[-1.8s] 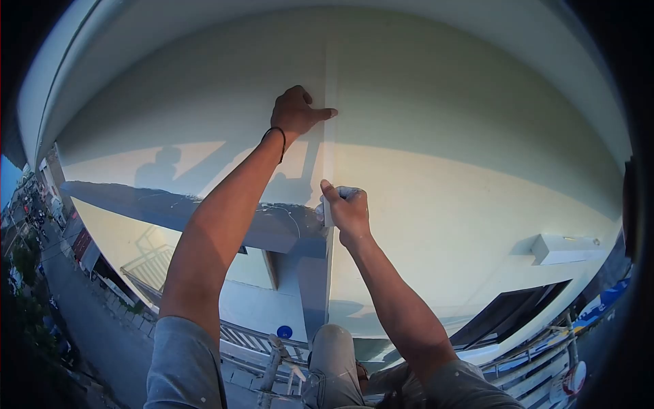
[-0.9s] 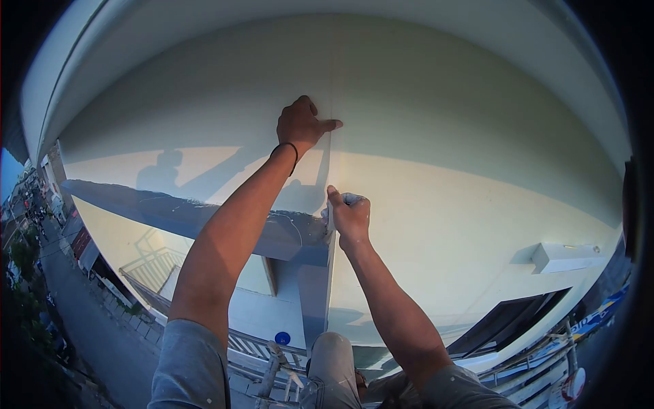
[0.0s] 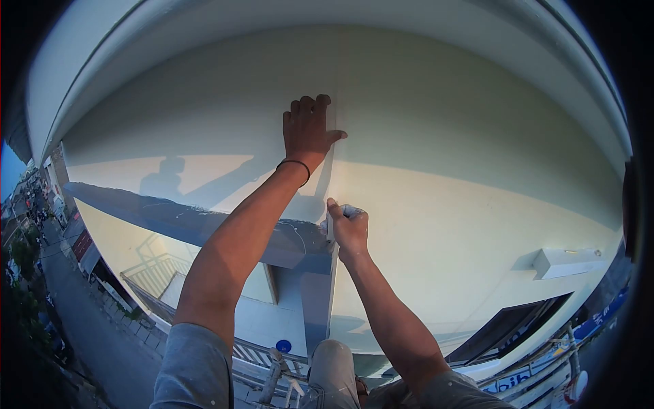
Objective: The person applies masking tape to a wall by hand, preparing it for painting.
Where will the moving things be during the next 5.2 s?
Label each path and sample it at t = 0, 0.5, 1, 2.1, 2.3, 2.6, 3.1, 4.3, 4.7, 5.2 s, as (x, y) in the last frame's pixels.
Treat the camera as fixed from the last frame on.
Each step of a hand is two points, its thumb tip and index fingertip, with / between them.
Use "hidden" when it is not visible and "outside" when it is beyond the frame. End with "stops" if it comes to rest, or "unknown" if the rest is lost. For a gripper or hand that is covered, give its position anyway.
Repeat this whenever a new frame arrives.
masking tape roll with red core: (329, 226) (331, 225) (328, 221) (331, 256) (332, 262) (335, 288) (334, 286) (339, 268) (345, 263) (341, 251)
left hand: (344, 135)/(324, 106) (341, 137)/(346, 84) (328, 155)/(342, 86) (337, 166)/(345, 105) (337, 165)/(345, 104) (336, 166)/(346, 105) (341, 187)/(345, 124) (311, 222)/(341, 219) (304, 229)/(339, 225) (300, 236)/(334, 231)
right hand: (330, 200)/(328, 219) (330, 200)/(329, 219) (322, 218)/(319, 228) (326, 250)/(328, 257) (326, 281)/(332, 271) (327, 284)/(331, 281) (333, 285)/(332, 292) (337, 259)/(334, 263) (342, 257)/(339, 257) (343, 237)/(344, 239)

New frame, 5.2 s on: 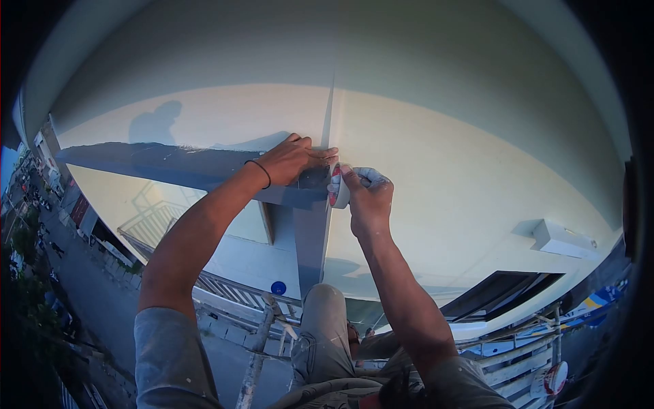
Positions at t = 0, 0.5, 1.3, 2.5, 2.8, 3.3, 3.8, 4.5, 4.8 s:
masking tape roll with red core: (339, 186) (342, 190) (347, 230) (352, 227) (343, 240) (341, 243) (318, 230) (343, 236) (342, 241)
left hand: (295, 170)/(333, 165) (296, 166)/(333, 167) (247, 364)/(235, 359) outside outside outside (278, 408)/(272, 406) (250, 385)/(248, 386) (239, 339)/(244, 331)
right hand: (342, 170)/(343, 173) (344, 193)/(344, 181) (359, 245)/(358, 223) (366, 241)/(361, 222) (356, 257)/(353, 240) (347, 260)/(346, 244) (323, 240)/(320, 234) (345, 252)/(341, 243) (344, 260)/(342, 248)

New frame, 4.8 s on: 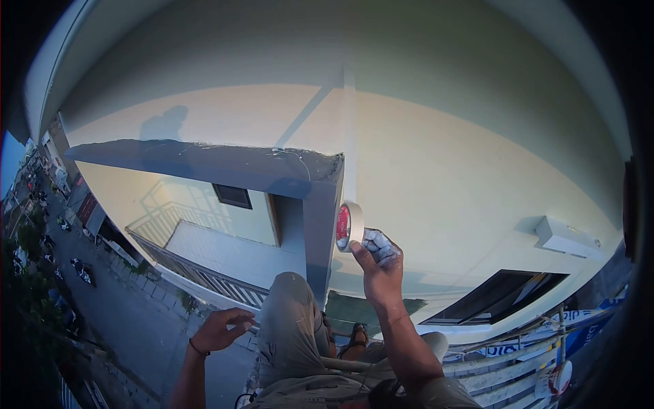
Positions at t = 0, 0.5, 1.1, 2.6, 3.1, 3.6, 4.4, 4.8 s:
masking tape roll with red core: (349, 226) (342, 227) (341, 261) (275, 265) (281, 245) (286, 232) (284, 231) (282, 226)
left hand: (247, 325)/(252, 319) (348, 72)/(345, 87) (358, 28)/(356, 30) outside outside outside outside outside
right hand: (351, 244)/(350, 232) (346, 241)/(341, 239) (340, 285)/(339, 281) (272, 287)/(273, 279) (276, 247)/(279, 245) (283, 241)/(284, 241) (279, 241)/(281, 242) (279, 239)/(280, 238)

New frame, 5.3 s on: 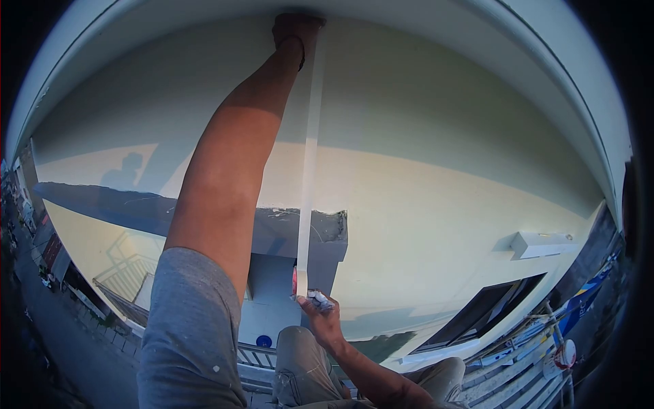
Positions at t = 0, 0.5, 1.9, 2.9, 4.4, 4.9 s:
masking tape roll with red core: (299, 283) (299, 284) (300, 285) (305, 296) (299, 282) (303, 262)
left hand: (322, 24)/(311, 21) (313, 20)/(312, 20) (327, 16)/(326, 18) (327, 30)/(299, 37) (311, 157)/(286, 154) (307, 201)/(288, 196)
right hand: (299, 299)/(297, 299) (299, 298)/(297, 297) (299, 300)/(298, 297) (304, 310)/(303, 309) (302, 295)/(298, 290) (307, 256)/(309, 255)

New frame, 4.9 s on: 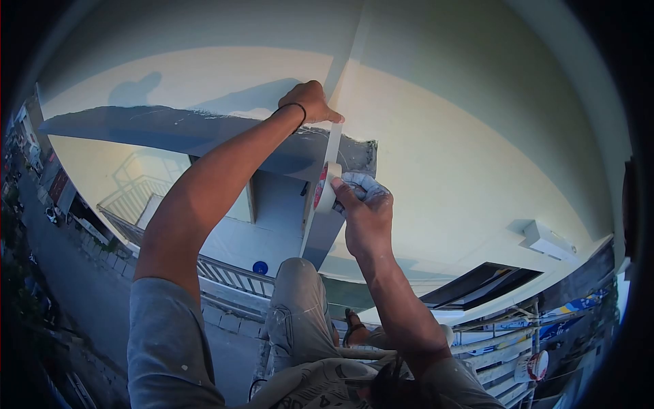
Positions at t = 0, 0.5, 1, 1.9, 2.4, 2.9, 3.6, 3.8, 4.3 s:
masking tape roll with red core: (327, 188) (329, 171) (337, 158) (341, 139) (326, 140) (321, 139) (331, 137) stops
left hand: (338, 122)/(316, 113) (335, 131)/(313, 128) (334, 129)/(310, 129) (330, 133)/(310, 123) (324, 131)/(310, 122) (326, 130)/(310, 126) (314, 122)/(306, 122) (317, 118)/(309, 120) (344, 112)/(317, 94)
right hand: (334, 182)/(335, 181) (338, 169)/(339, 164) (331, 175)/(333, 169) (358, 127)/(352, 132) (330, 136)/(328, 139) (323, 160)/(330, 147) (329, 152)/(332, 145) stops

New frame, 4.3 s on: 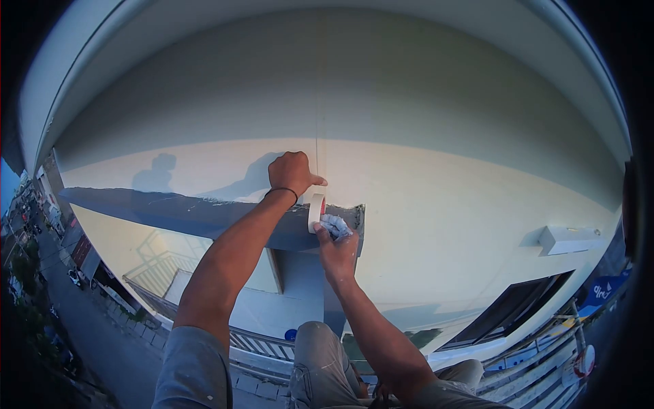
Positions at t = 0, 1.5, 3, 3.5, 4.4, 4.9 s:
masking tape roll with red core: (317, 213) (317, 213) (319, 213) (321, 213) (343, 205) (350, 204)
left hand: (325, 186)/(299, 175) (318, 13)/(288, 23) (305, 198)/(296, 197) (307, 203)/(311, 195) (313, 211)/(323, 204) (316, 207)/(322, 199)
right hand: (317, 225)/(319, 221) (317, 229)/(319, 222) (318, 228)/(320, 222) (322, 221)/(325, 218) (355, 196)/(357, 183) (329, 207)/(331, 197)

